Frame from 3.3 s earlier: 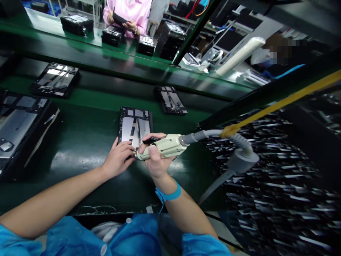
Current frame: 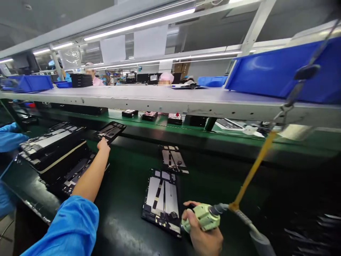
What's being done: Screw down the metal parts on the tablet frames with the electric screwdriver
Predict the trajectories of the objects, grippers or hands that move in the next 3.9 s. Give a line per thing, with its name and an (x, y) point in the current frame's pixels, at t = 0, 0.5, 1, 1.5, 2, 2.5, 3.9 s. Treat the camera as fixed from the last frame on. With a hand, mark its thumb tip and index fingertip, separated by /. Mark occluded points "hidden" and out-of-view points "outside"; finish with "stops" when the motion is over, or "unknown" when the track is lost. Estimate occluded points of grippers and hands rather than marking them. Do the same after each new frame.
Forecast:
pale green electric screwdriver: (202, 217) (201, 216) (200, 215) (203, 220) (185, 213) (184, 223) (173, 213)
black tablet frame with silver plate: (110, 132) (99, 159) (84, 170) stops
left hand: (103, 134)/(104, 136) (87, 170)/(87, 168) (69, 193)/(60, 189) (152, 233)/(154, 220) (159, 235)/(161, 228) (158, 237)/(160, 239) (155, 236)/(158, 220)

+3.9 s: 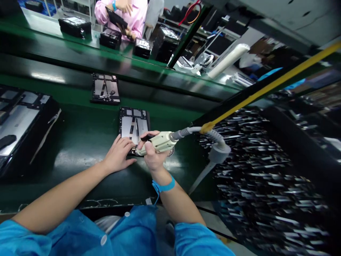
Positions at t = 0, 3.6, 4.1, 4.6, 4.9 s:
pale green electric screwdriver: (160, 142) hidden (187, 141) stops
black tablet frame with silver plate: (106, 88) (133, 152) (133, 132) stops
left hand: (134, 160)/(136, 149) (118, 184)/(116, 160) (132, 172)/(134, 165) (133, 182)/(137, 179) (129, 182)/(138, 180)

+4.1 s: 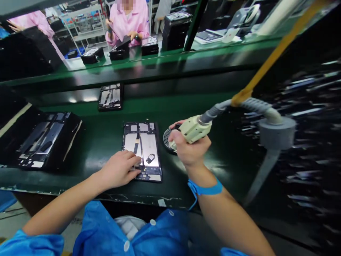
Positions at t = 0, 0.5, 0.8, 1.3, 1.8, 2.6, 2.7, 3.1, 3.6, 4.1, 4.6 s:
pale green electric screwdriver: (192, 130) (192, 129) (192, 129) (203, 128) (192, 126) (194, 125) (193, 125) (161, 133) (160, 136) (197, 127) (199, 125)
left hand: (139, 169)/(141, 162) (140, 180)/(145, 177) (137, 180)/(146, 178) (139, 159)/(143, 156) (140, 156)/(144, 153) stops
right hand: (172, 130)/(175, 126) (172, 131)/(175, 125) (172, 132)/(174, 127) (180, 127)/(185, 123) (173, 125)/(178, 122) (176, 123)/(182, 120) (172, 123)/(177, 120) (145, 136)/(149, 129) (143, 139)/(148, 132) (176, 125)/(182, 122) (181, 123)/(186, 121)

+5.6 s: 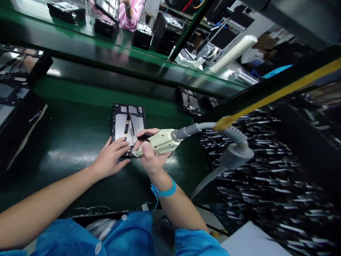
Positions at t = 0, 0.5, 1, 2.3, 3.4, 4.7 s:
pale green electric screwdriver: (160, 142) (156, 143) (155, 141) (173, 136) (187, 134) (188, 140)
left hand: (128, 159)/(132, 149) (129, 158)/(133, 149) (129, 155)/(133, 146) (131, 122)/(130, 120) (132, 129)/(132, 131) unknown
right hand: (143, 142)/(147, 133) (138, 143)/(141, 135) (139, 140)/(144, 134) (162, 140)/(169, 129) (170, 141)/(168, 142) (183, 146)/(181, 148)

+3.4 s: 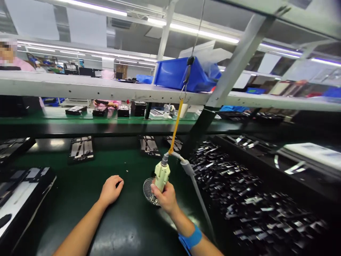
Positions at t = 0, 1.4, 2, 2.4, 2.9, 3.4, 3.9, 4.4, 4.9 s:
pale green electric screwdriver: (161, 175) (163, 181) (163, 173) (159, 163) (156, 173) (155, 172) (155, 172) (161, 172) (157, 178)
black tablet frame with silver plate: (149, 145) hidden (118, 207) (121, 185) stops
right hand: (150, 184)/(151, 186) (160, 187)/(161, 189) (156, 183)/(158, 183) (151, 167)/(152, 167) (147, 176)/(151, 177) (148, 176)/(151, 178) (147, 176)/(151, 176) (149, 173)/(151, 170) (145, 177)/(147, 174)

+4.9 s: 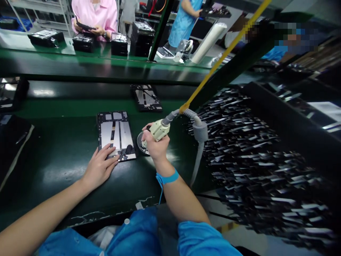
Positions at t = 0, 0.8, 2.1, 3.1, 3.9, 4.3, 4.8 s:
pale green electric screwdriver: (159, 130) (161, 130) (140, 145) (161, 130) (147, 142) (136, 142) (133, 144)
right hand: (144, 130)/(146, 127) (146, 129)/(150, 127) (125, 148)/(128, 139) (146, 129)/(150, 128) (131, 143)/(134, 135) (119, 147)/(123, 137) (117, 148)/(121, 139)

